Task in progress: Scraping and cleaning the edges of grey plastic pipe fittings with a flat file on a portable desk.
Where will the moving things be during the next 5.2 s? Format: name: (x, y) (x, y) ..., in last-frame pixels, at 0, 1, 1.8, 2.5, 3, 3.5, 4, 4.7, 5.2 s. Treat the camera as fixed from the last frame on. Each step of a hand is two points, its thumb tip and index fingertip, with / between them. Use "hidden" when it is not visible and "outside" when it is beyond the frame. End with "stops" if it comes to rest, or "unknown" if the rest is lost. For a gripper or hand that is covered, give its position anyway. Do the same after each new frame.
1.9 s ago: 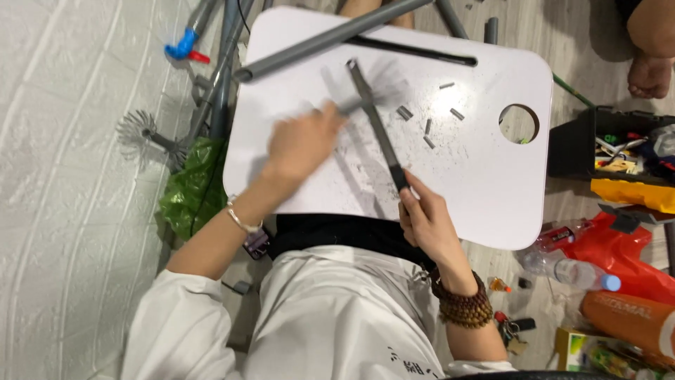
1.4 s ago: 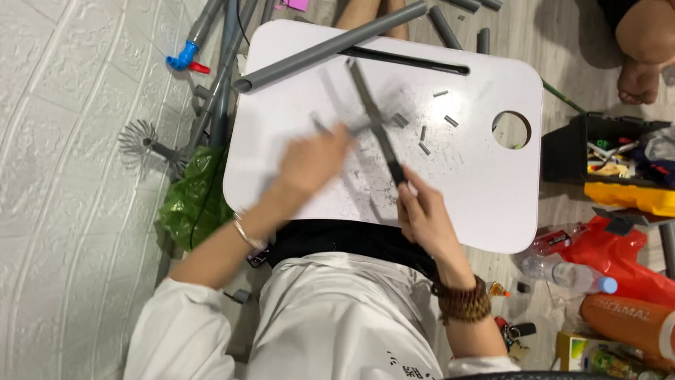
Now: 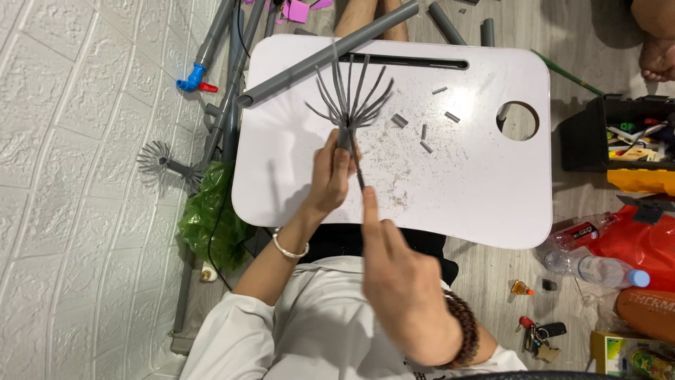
flat metal file with black handle: (356, 164) (423, 158) (405, 125) (426, 133) (460, 170) (457, 165) (422, 158) (406, 124) (403, 144)
grey plastic pipe with splayed prongs: (346, 129) (398, 174) (398, 156) (407, 162) (405, 193) (402, 198) (393, 179) (384, 148) (373, 128)
left hand: (340, 149)/(356, 149) (383, 184)/(382, 154) (380, 169)/(374, 144) (389, 172)/(381, 144) (391, 197)/(382, 171) (387, 203)/(384, 171) (380, 191)/(373, 157) (378, 173)/(375, 148) (375, 155)/(370, 138)
right hand: (387, 241)/(372, 199) (422, 211)/(417, 215) (411, 194)/(406, 211) (421, 203)/(412, 217) (433, 219)/(420, 217) (429, 224)/(424, 213) (423, 215)/(416, 218) (420, 199)/(420, 220) (422, 208)/(424, 229)

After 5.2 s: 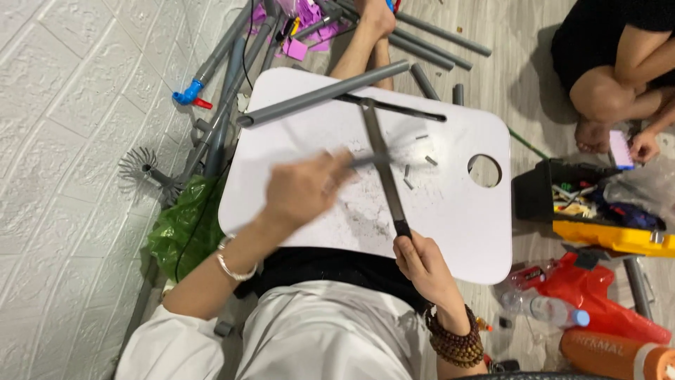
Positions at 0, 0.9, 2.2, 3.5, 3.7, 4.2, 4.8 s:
flat metal file with black handle: (386, 179) hidden (375, 186) (379, 179) (370, 195) (377, 184) (377, 189)
grey plastic pipe with splayed prongs: (364, 161) (385, 238) (354, 171) (368, 192) (348, 173) (359, 179) (369, 204)
left hand: (364, 185)/(360, 171) (374, 248)/(382, 214) (354, 197)/(348, 177) (356, 196)/(350, 186) (344, 185)/(335, 172) (358, 201)/(352, 184) (363, 214)/(357, 191)
right hand: (400, 238)/(401, 257) (423, 241)/(427, 230) (395, 242)/(397, 260) (393, 234)/(395, 255) (388, 248)/(392, 267) (395, 239)/(399, 258) (395, 241)/(396, 256)

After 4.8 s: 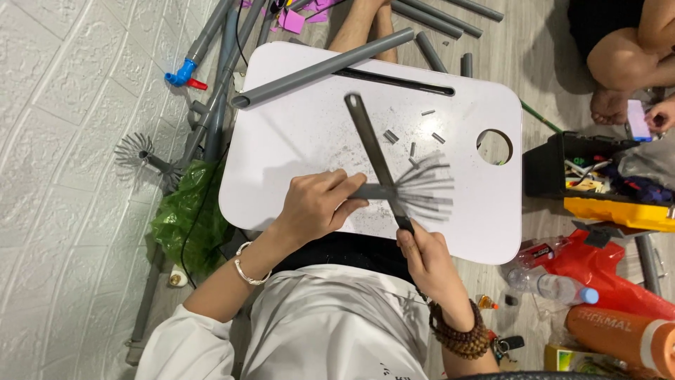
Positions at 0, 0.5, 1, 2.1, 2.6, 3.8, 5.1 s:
flat metal file with black handle: (383, 174) (403, 212) (379, 238) hidden hidden (494, 199) (403, 159)
grey plastic pipe with splayed prongs: (374, 191) (382, 219) (371, 224) (368, 223) (375, 227) (369, 198) (364, 191)
left hand: (368, 202)/(362, 177) (372, 230)/(374, 198) (356, 223)/(371, 200) (371, 229)/(370, 202) (369, 231)/(372, 204) (366, 214)/(370, 187) (364, 212)/(368, 201)
right hand: (401, 229)/(402, 244) (409, 240)/(404, 242) (416, 257)/(414, 246) (394, 247)/(389, 243) (391, 243)/(386, 235) (440, 255)/(419, 245) (388, 234)/(380, 217)

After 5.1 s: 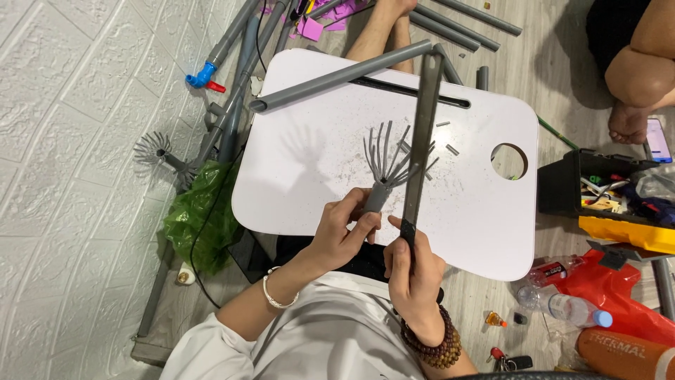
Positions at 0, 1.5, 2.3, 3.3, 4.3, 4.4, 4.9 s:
flat metal file with black handle: (419, 164) (480, 272) (499, 271) (422, 188) (396, 178) (407, 169) (400, 170)
grey plastic pipe with splayed prongs: (379, 193) (419, 243) (422, 241) (392, 192) (375, 163) (391, 193) (385, 171)
left hand: (378, 213)/(381, 203) (404, 251)/(417, 225) (408, 248)/(417, 221) (387, 206)/(385, 177) (369, 174)/(357, 160) (383, 200)/(377, 183) (369, 168)/(359, 159)
right hand: (401, 237)/(393, 219) (420, 252)/(411, 239) (419, 246)/(409, 235) (421, 252)/(407, 260) (403, 236)/(397, 254) (409, 225)/(403, 243) (402, 225)/(396, 242)

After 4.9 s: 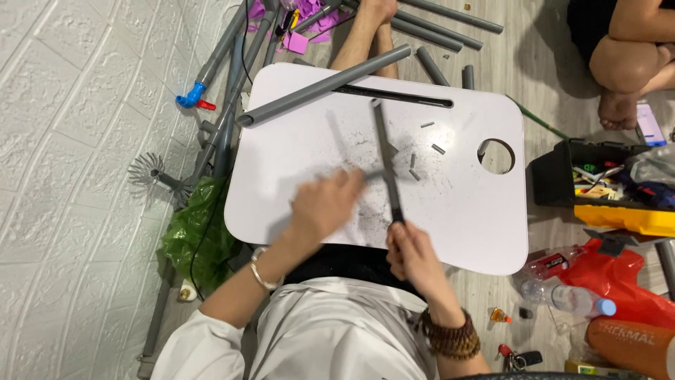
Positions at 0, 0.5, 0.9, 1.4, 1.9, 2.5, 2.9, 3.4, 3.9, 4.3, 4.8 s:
flat metal file with black handle: (388, 172) (385, 177) (387, 163) (360, 181) (341, 192) (389, 177) (380, 181) (380, 166) (382, 161) (365, 178) (363, 174)
grey plastic pipe with splayed prongs: (374, 174) (366, 169) (372, 181) (349, 181) (338, 195) (366, 195) (359, 178) (363, 181) (365, 181) (343, 156) (343, 156)
left hand: (358, 173)/(349, 165) (359, 176)/(350, 166) (369, 192)/(361, 172) (347, 186)/(342, 178) (316, 174)/(329, 191) (340, 171)/(338, 196) (340, 164)/(339, 193) (345, 165)/(345, 189) (341, 159)/(339, 185) (321, 144)/(325, 175) (331, 149)/(333, 178)
right hand: (395, 226)/(391, 244) (394, 236)/(393, 257) (394, 229)/(389, 250) (383, 246)/(386, 257) (401, 286)/(386, 239) (397, 257)/(404, 219) (389, 261)/(398, 220) (389, 245)/(398, 206) (386, 244)/(398, 202) (380, 254)/(385, 214) (380, 249)/(383, 208)

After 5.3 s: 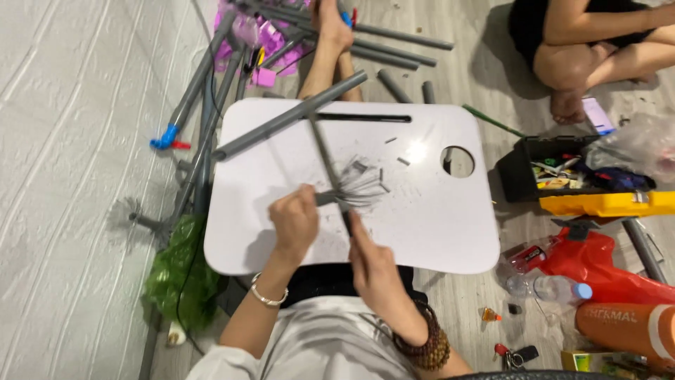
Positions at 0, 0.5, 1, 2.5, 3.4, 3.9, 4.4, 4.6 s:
flat metal file with black handle: (335, 185) (322, 184) (316, 208) (373, 207) (349, 229) (360, 221) (350, 220) (357, 209)
grey plastic pipe with splayed prongs: (329, 196) (318, 194) (313, 199) (347, 225) (302, 194) (339, 236) (321, 213) (342, 224)
left hand: (308, 190)/(316, 203) (297, 182)/(315, 200) (293, 196)/(321, 216) (342, 247)/(325, 223) (309, 213)/(290, 207) (335, 246)/(323, 239) (329, 234)/(318, 237) (337, 238)/(327, 240)
right hand: (355, 248)/(354, 208) (348, 262)/(351, 212) (344, 295)/(344, 262) (380, 269)/(377, 278) (373, 285)/(376, 301) (383, 279)/(384, 293) (378, 279)/(383, 296) (379, 268)/(385, 288)

